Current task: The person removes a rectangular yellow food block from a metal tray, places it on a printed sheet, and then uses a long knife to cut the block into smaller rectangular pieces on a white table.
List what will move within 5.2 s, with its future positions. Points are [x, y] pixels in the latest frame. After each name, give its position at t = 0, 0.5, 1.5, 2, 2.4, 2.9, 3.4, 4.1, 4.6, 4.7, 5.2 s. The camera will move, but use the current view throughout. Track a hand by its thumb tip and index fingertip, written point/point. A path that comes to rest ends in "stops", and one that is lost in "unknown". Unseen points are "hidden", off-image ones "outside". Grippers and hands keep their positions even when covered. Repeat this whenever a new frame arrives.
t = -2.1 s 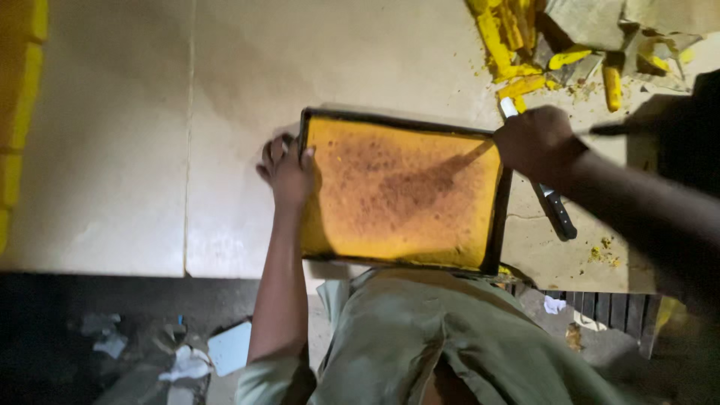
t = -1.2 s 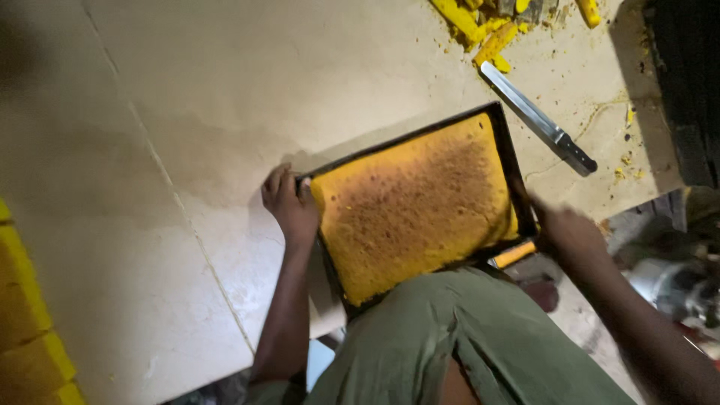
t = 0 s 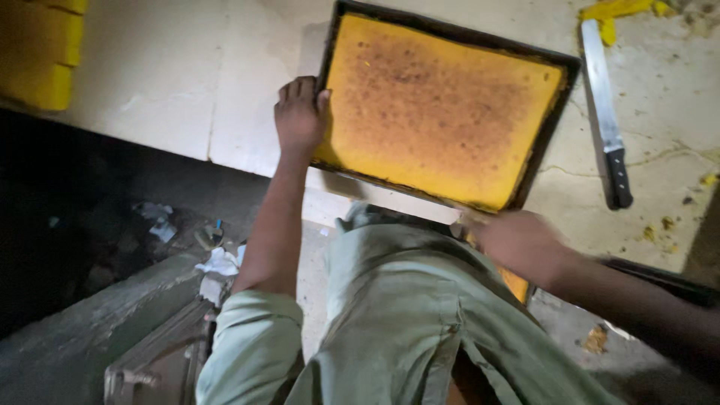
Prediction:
black metal baking tray: [439, 110] [434, 101] [406, 114] [397, 114] [404, 125] [394, 135] [404, 87] [390, 125] [387, 130] [390, 124] [464, 105]
rectangular yellow cake: [436, 113] [432, 107] [411, 118] [401, 118] [407, 123] [393, 133] [403, 97] hidden hidden hidden [364, 94]
long thin spatula knife: [495, 234] [498, 201] [274, 132] [270, 188] [418, 219] outside stops
left hand: [326, 94]/[314, 84] [324, 117]/[314, 100] [324, 41]/[331, 38] [328, 46]/[331, 35] [318, 35]/[321, 21] [293, 56]/[290, 55] [240, 62]/[239, 55] [278, 103]/[278, 81] [278, 93]/[292, 81] [275, 91]/[291, 77] [243, 63]/[276, 42]
right hand: [473, 235]/[459, 221] [516, 220]/[517, 219] [301, 117]/[306, 80] [300, 198]/[299, 162] [446, 168]/[465, 128] [580, 129]/[606, 118] [551, 116]/[556, 119] [506, 155]/[501, 158] [505, 156]/[495, 155] [506, 146]/[501, 148] [583, 157]/[613, 129]

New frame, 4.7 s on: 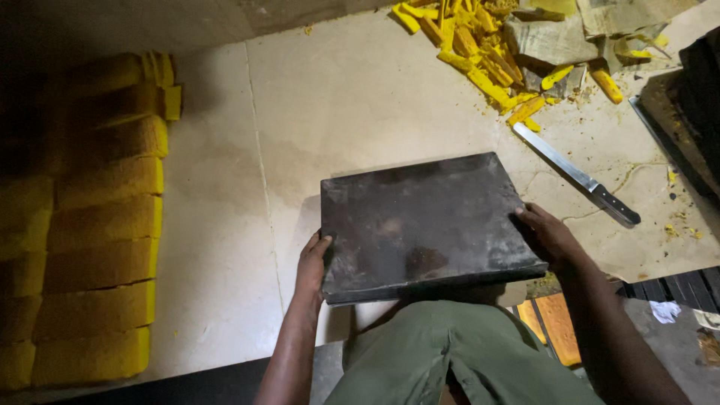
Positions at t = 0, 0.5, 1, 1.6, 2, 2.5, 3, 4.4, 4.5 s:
black metal baking tray: [425, 228] [485, 189] outside outside [706, 157] hidden hidden hidden hidden
left hand: [329, 240]/[334, 226] [316, 225]/[327, 205] [496, 197]/[483, 169] [493, 236]/[490, 218] [432, 261]/[425, 244] [329, 259]/[321, 259] [315, 163]/[324, 160] [490, 291]/[492, 281] [473, 289]/[476, 279]
right hand: [516, 210]/[511, 214] [580, 191]/[583, 167] outside outside [558, 197]/[543, 201] [478, 141]/[482, 125] [367, 219]/[368, 194] [503, 287]/[499, 266] [502, 289]/[496, 269]

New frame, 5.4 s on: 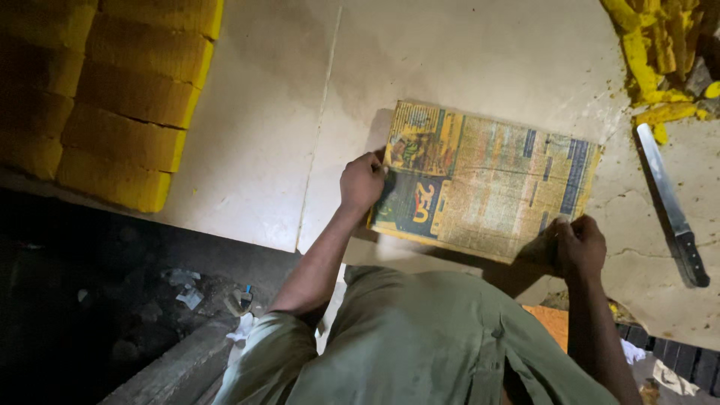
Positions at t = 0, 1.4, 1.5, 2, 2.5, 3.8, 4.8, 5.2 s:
printed newspaper sheet: [484, 182] [481, 162] [474, 159] [468, 159] [701, 52] hidden hidden hidden
left hand: [385, 166]/[379, 164] [358, 144]/[356, 140] [360, 140]/[356, 139] [437, 84]/[436, 95] [461, 125]/[459, 115] [432, 106]/[430, 105] [343, 1]/[345, 4] [426, 120]/[427, 118]
right hand: [561, 216]/[570, 229] [714, 106]/outside [646, 139]/[661, 117] [475, 189]/[501, 160] outside [689, 112]/[691, 107] [538, 164]/[536, 160] [443, 151]/[433, 150]

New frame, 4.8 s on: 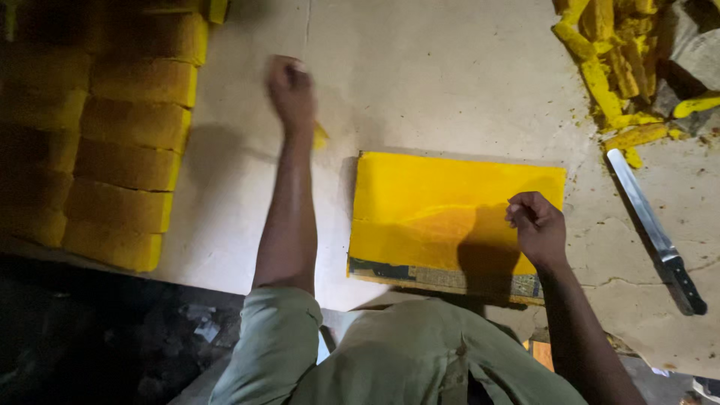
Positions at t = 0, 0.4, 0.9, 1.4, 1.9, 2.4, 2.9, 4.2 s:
left hand: [299, 63]/[300, 66] [392, 171]/[393, 169] [366, 146]/[365, 141] [372, 203]/[376, 200] [350, 216]/[345, 212] [353, 239]/[359, 234] [449, 343]/[450, 339] [402, 225]/[412, 202]
right hand: [513, 201]/[511, 197] [415, 196]/[406, 195] unknown

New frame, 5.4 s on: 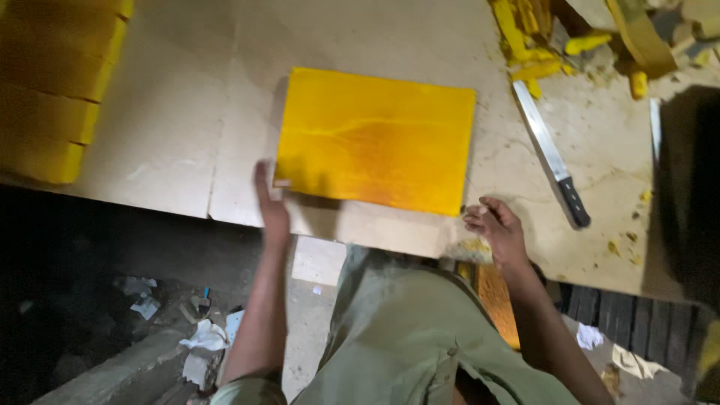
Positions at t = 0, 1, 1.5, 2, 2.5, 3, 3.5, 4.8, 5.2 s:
rectangular yellow cake: [377, 141] [377, 141] [377, 141] [377, 141] [329, 104] [352, 153] [357, 146] stops
long knife with black riveted handle: [550, 153] [550, 153] [550, 153] [550, 153] [550, 153] [550, 153] [520, 157] [367, 136] [363, 139]
left hand: [285, 184]/[272, 165] [309, 111]/[320, 99] [456, 219]/[448, 186] [313, 184]/[309, 163] [302, 98]/[294, 65] [323, 125]/[314, 100] [340, 191]/[327, 157] [331, 219]/[337, 170] [339, 217]/[346, 168]
right hand: [487, 209]/[483, 201] [468, 173]/[466, 169] [470, 277]/[469, 267] [433, 225]/[434, 204] [410, 117]/[422, 95] [409, 147]/[424, 124] [528, 200]/[534, 172] [375, 170]/[391, 154] [370, 174]/[385, 160]

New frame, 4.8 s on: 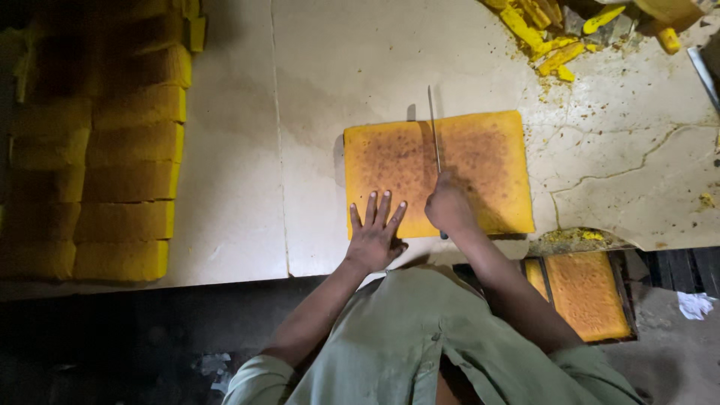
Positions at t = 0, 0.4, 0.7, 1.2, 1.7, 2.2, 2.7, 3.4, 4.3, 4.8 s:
long knife with black riveted handle: [436, 162] [432, 165] [426, 160] [418, 153] [425, 148] [442, 240] [428, 187] [372, 160] [395, 255] [457, 192]
left hand: [405, 248]/[402, 201] [413, 244]/[412, 197] [414, 243]/[414, 193] [410, 238]/[412, 191] [413, 234]/[414, 189] [416, 232]/[417, 186] [400, 236]/[396, 192] [374, 258]/[361, 212] [377, 220]/[365, 173] [370, 236]/[354, 190]
right hand: [435, 194]/[446, 176] [430, 198]/[441, 183] [426, 198]/[440, 179] [418, 194]/[436, 177] [422, 180]/[436, 161] [440, 248]/[447, 223] [432, 238]/[443, 219] [385, 207]/[396, 191] [405, 273]/[416, 243] [448, 240]/[462, 221]

